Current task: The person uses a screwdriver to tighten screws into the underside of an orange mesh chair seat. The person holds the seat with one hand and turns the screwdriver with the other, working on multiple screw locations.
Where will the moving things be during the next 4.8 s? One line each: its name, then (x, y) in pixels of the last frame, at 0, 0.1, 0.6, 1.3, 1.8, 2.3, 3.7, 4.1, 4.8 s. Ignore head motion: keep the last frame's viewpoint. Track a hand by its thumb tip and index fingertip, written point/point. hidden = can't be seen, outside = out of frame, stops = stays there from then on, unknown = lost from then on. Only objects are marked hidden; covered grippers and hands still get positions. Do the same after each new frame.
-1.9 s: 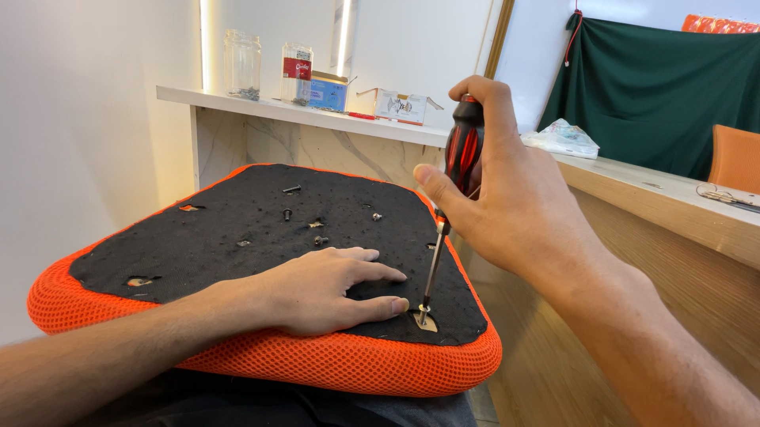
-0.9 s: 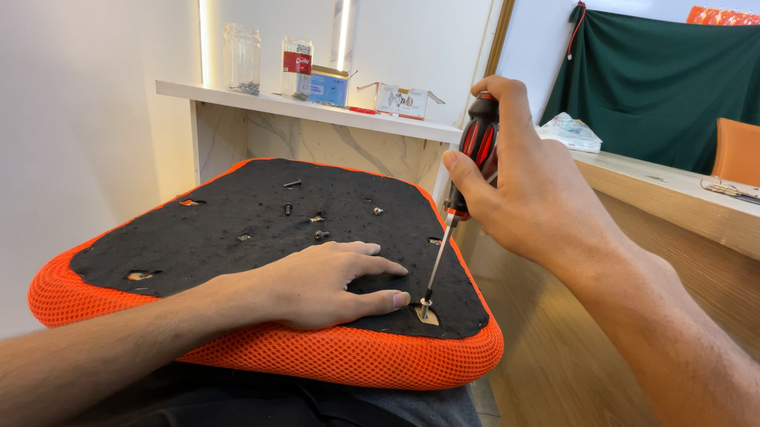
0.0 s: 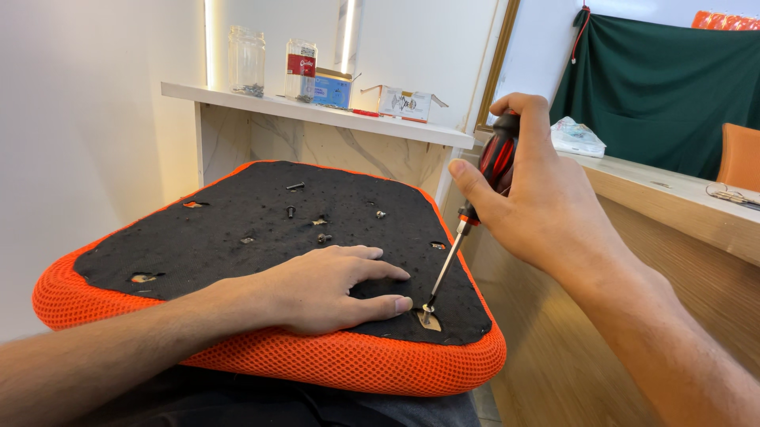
red and black screwdriver: (473, 210) (472, 209) (463, 207) (461, 209) (457, 207) (447, 208) (454, 211) (451, 208) (463, 209)
right hand: (464, 174)/(506, 114) (456, 175)/(491, 103) (441, 168)/(462, 85) (443, 177)/(471, 98) (443, 174)/(469, 91) (432, 197)/(469, 111) (427, 193)/(468, 88) (435, 174)/(458, 90) (477, 121)/(484, 106)

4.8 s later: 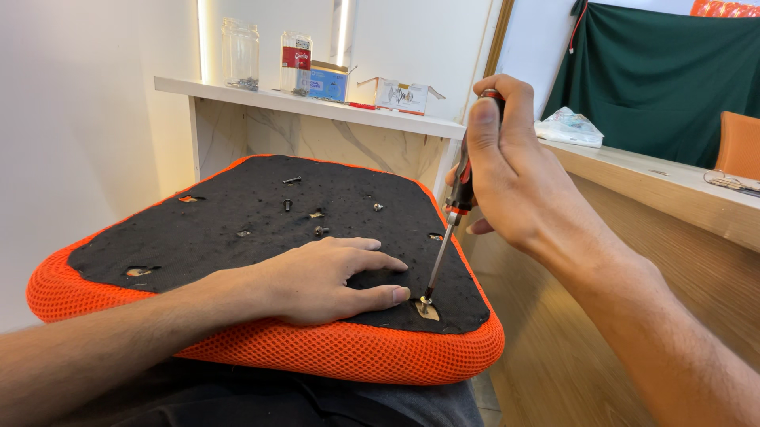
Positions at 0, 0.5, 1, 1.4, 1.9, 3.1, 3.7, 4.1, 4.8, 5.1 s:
red and black screwdriver: (461, 199) (457, 198) (455, 199) (456, 202) (451, 199) (448, 200) stops
right hand: (474, 110)/(481, 96) (456, 168)/(480, 99) (428, 162)/(477, 78) (475, 141)/(478, 99) (436, 152)/(452, 69) (436, 169)/(456, 79) (421, 181)/(456, 91) (423, 176)/(461, 77) (417, 181)/(455, 102) (439, 162)/(461, 90)

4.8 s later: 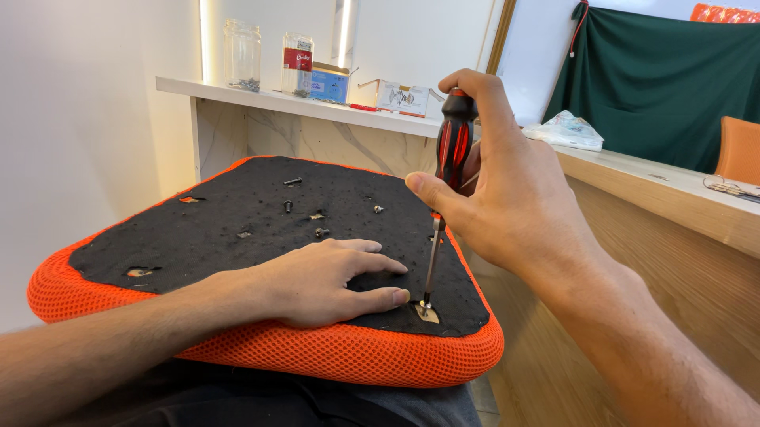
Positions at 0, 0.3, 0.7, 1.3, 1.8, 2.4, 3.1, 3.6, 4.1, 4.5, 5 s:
red and black screwdriver: (443, 203) (446, 203) (456, 208) (450, 205) (441, 203) (449, 205) (451, 207) (448, 209) (454, 206) (449, 207) (458, 207)
right hand: (419, 184)/(457, 105) (441, 164)/(464, 93) (457, 164)/(492, 100) (450, 150)/(466, 97) (434, 162)/(439, 80) (433, 178)/(470, 96) (436, 193)/(481, 104) (426, 192)/(472, 96) (443, 174)/(487, 93) (438, 192)/(470, 97) (441, 176)/(477, 91)

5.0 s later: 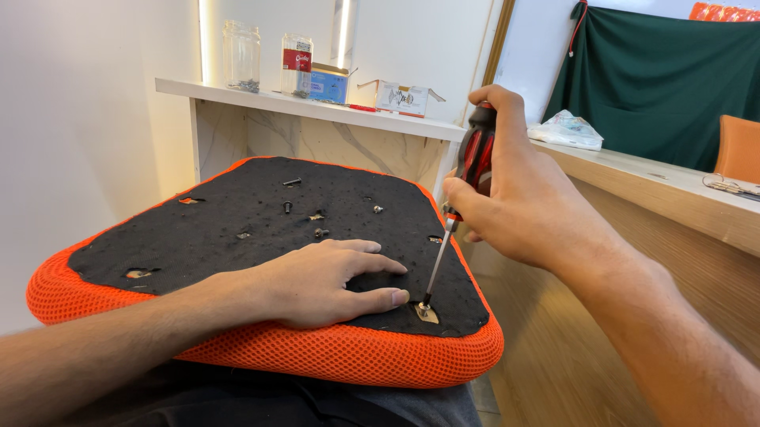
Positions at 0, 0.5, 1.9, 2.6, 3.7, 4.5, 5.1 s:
right hand: (439, 177)/(474, 92) (442, 189)/(466, 103) (437, 178)/(465, 92) (449, 191)/(490, 117) (436, 201)/(473, 117) (433, 196)/(467, 112) (443, 189)/(481, 107)

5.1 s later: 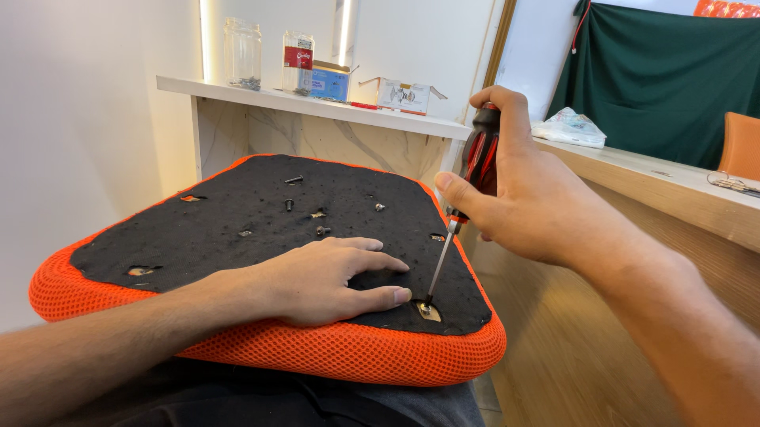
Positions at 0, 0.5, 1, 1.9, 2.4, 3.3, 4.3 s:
right hand: (446, 186)/(484, 104) (438, 180)/(453, 87) (439, 189)/(467, 108) (447, 180)/(482, 108) (451, 171)/(481, 99) (418, 176)/(438, 84) (420, 183)/(466, 91)

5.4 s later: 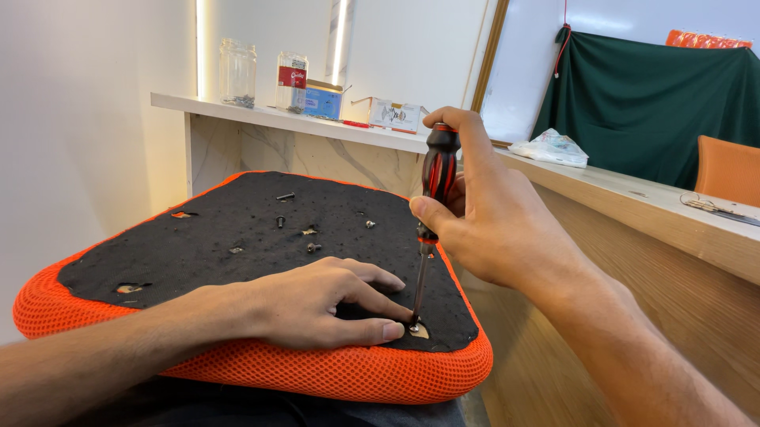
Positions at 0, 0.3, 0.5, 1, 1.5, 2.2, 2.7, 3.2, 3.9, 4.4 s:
red and black screwdriver: (427, 230) (430, 231) (423, 232) (412, 232) (435, 229) (449, 233) (441, 233) (438, 232) (446, 234) (439, 230)
left hand: (392, 335)/(405, 322) (391, 334)/(403, 324) (392, 335)/(404, 325) (391, 333)/(403, 322) (391, 331)/(400, 321) (385, 314)/(391, 290) stops
right hand: (402, 197)/(427, 112) (419, 200)/(449, 129) (409, 198)/(419, 121) (425, 201)/(392, 209) (464, 200)/(412, 203) (472, 195)/(434, 204) (473, 182)/(416, 184) (462, 203)/(433, 205) (479, 179)/(420, 187) (465, 184)/(413, 188)

